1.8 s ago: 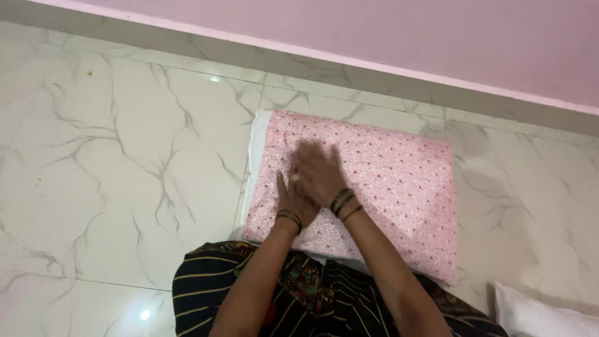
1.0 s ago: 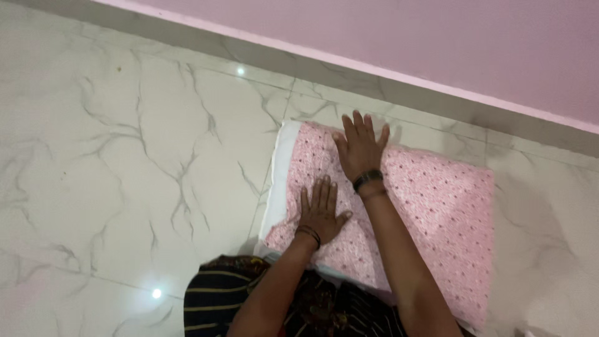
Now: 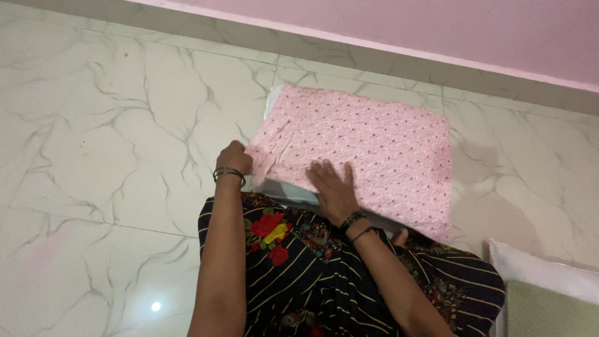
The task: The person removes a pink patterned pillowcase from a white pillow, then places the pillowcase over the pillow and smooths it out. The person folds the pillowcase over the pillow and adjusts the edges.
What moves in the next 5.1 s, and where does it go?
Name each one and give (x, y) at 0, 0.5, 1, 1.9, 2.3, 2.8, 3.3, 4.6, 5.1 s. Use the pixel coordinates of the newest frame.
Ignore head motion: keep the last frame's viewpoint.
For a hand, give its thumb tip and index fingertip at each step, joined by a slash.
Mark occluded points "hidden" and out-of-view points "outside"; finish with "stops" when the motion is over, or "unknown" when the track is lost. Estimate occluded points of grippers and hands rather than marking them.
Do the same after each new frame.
pink patterned pillowcase: (356, 157) (350, 153) (341, 155) (343, 167) (349, 165) (338, 157) (340, 160) (343, 158) (340, 152)
left hand: (244, 158)/(242, 152) (256, 172)/(246, 145) (243, 182)/(236, 182) (259, 108)/(258, 108) (267, 89)/(265, 86) (266, 81)/(260, 68) (322, 102)/(310, 95) (316, 163)/(302, 137) (307, 197)/(308, 150)
right hand: (314, 190)/(306, 169) (390, 176)/(414, 167) (442, 197)/(444, 209) (437, 145)/(438, 144) (454, 129)/(457, 123) (388, 106)/(388, 95) (402, 114)/(403, 112) (440, 186)/(442, 189) (438, 192)/(440, 195)

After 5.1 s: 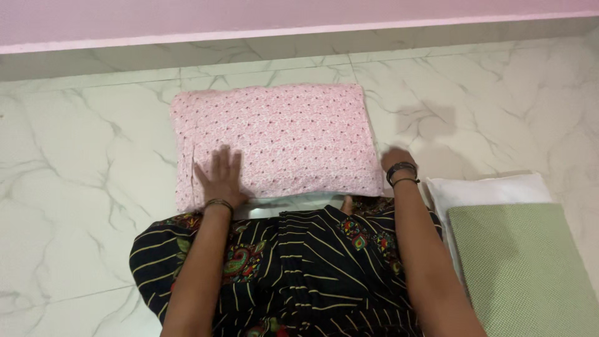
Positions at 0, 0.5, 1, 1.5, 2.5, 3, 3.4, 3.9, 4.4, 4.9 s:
pink patterned pillowcase: (276, 143) (281, 138) (274, 131) (274, 132) (287, 131) (282, 134) (285, 138) (289, 150) (292, 154) (293, 155)
left hand: (254, 198)/(240, 152) (248, 212)/(257, 186) (299, 242)/(293, 245) (252, 185)/(252, 187) (282, 195)/(260, 152) (239, 151)/(214, 137) (240, 157)/(202, 153) (218, 96)/(195, 88) (227, 88)/(218, 91) (220, 97)/(198, 82)
right hand: (381, 153)/(385, 155) (330, 183)/(335, 181) (376, 159)/(380, 156) (381, 155)/(388, 150) (344, 146)/(353, 129) (299, 154)/(303, 132) (347, 138)/(366, 128) (317, 99)/(323, 86) (335, 87)/(340, 89) (374, 108)/(385, 107)

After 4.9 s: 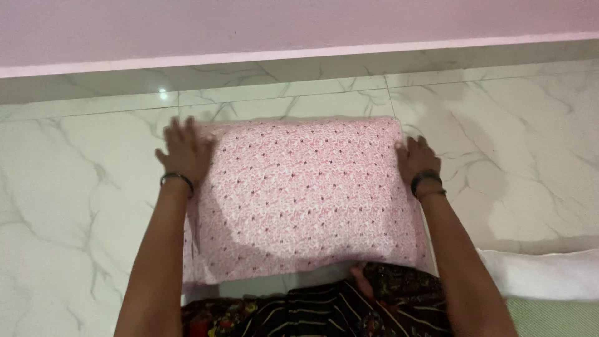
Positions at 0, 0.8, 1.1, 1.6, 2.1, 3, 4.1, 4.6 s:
pink patterned pillowcase: (299, 195) (286, 182) (293, 179) (306, 184) (275, 182) (279, 181) (328, 199) (324, 190)
left hand: (214, 136)/(188, 115) (167, 240)/(155, 232) (173, 249)/(164, 254) (222, 210)/(221, 195) (259, 232)/(258, 211) (260, 231)/(258, 211) (280, 198)/(275, 179) (237, 182)/(238, 161)
right hand: (398, 145)/(409, 141) (416, 224)/(420, 228) (404, 228)/(414, 233) (398, 209)/(402, 194) (275, 232)/(278, 215) (286, 231)/(289, 211) (350, 201)/(351, 185) (270, 241)/(266, 232)

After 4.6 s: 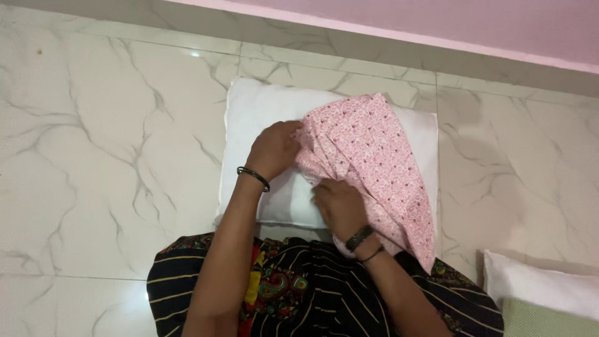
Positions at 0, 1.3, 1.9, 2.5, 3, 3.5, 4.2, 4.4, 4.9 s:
pink patterned pillowcase: (370, 168) (347, 177) (342, 178) (368, 202) (379, 102) (337, 144) (335, 139) (330, 144) (333, 145)
left hand: (299, 143)/(301, 126) (311, 147)/(312, 141) (295, 135)/(292, 131) (267, 148)/(263, 144) (261, 25)/(263, 24) (259, 175)/(253, 168) (256, 160)/(250, 163) (253, 183)/(241, 183) (252, 182)/(246, 192)
right hand: (317, 201)/(315, 192) (377, 208)/(372, 200) (362, 252)/(384, 244) (491, 248)/(487, 243) (550, 109)/(558, 104) (419, 205)/(416, 188) (413, 189)/(414, 189) (408, 202)/(410, 200) (403, 201)/(409, 209)

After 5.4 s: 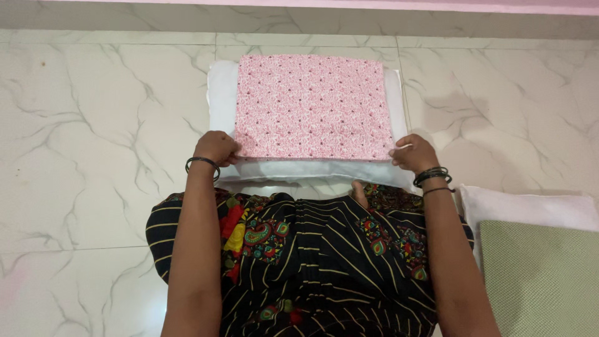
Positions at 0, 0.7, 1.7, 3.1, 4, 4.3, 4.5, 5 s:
pink patterned pillowcase: (313, 108) (315, 106) (311, 118) (313, 126) (309, 133) (309, 128) (307, 129) (313, 120)
left hand: (238, 147)/(235, 154) (250, 149)/(242, 152) (292, 136)/(270, 108) (303, 79)/(294, 68) (290, 112)/(271, 92) (307, 138)/(296, 115) (286, 137)/(268, 116) (316, 153)/(302, 119)
right hand: (391, 152)/(399, 147) (390, 150)/(398, 152) (354, 129)/(372, 112) (308, 82)/(315, 70) (352, 106)/(356, 93) (322, 131)/(336, 111) (355, 134)/(374, 119) (328, 142)/(343, 119)

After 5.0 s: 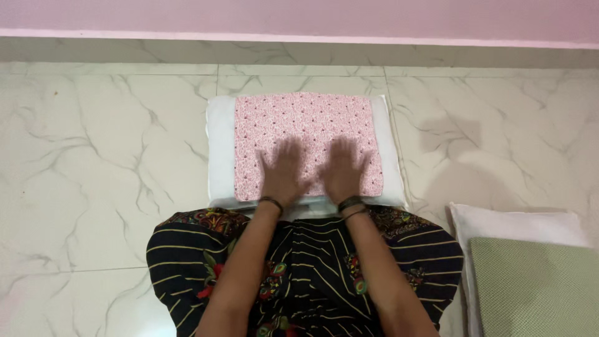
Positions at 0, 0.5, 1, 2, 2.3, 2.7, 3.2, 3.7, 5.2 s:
pink patterned pillowcase: (307, 146) (306, 143) (306, 143) (317, 127) (306, 141) (311, 138) (311, 143) (310, 147) (311, 158)
left hand: (311, 178)/(296, 146) (280, 186)/(263, 156) (247, 190)/(225, 164) (223, 77)/(211, 51) (284, 141)/(271, 111) (295, 162)/(290, 140) (234, 158)/(211, 152) (230, 162)/(214, 138) (278, 109)/(265, 98)
right hand: (322, 167)/(336, 144) (335, 184)/(349, 159) (373, 184)/(393, 167) (437, 77)/(423, 69) (327, 134)/(333, 116) (301, 158)/(310, 134) (384, 153)/(406, 148) (390, 161)/(410, 146) (335, 110)/(346, 101)

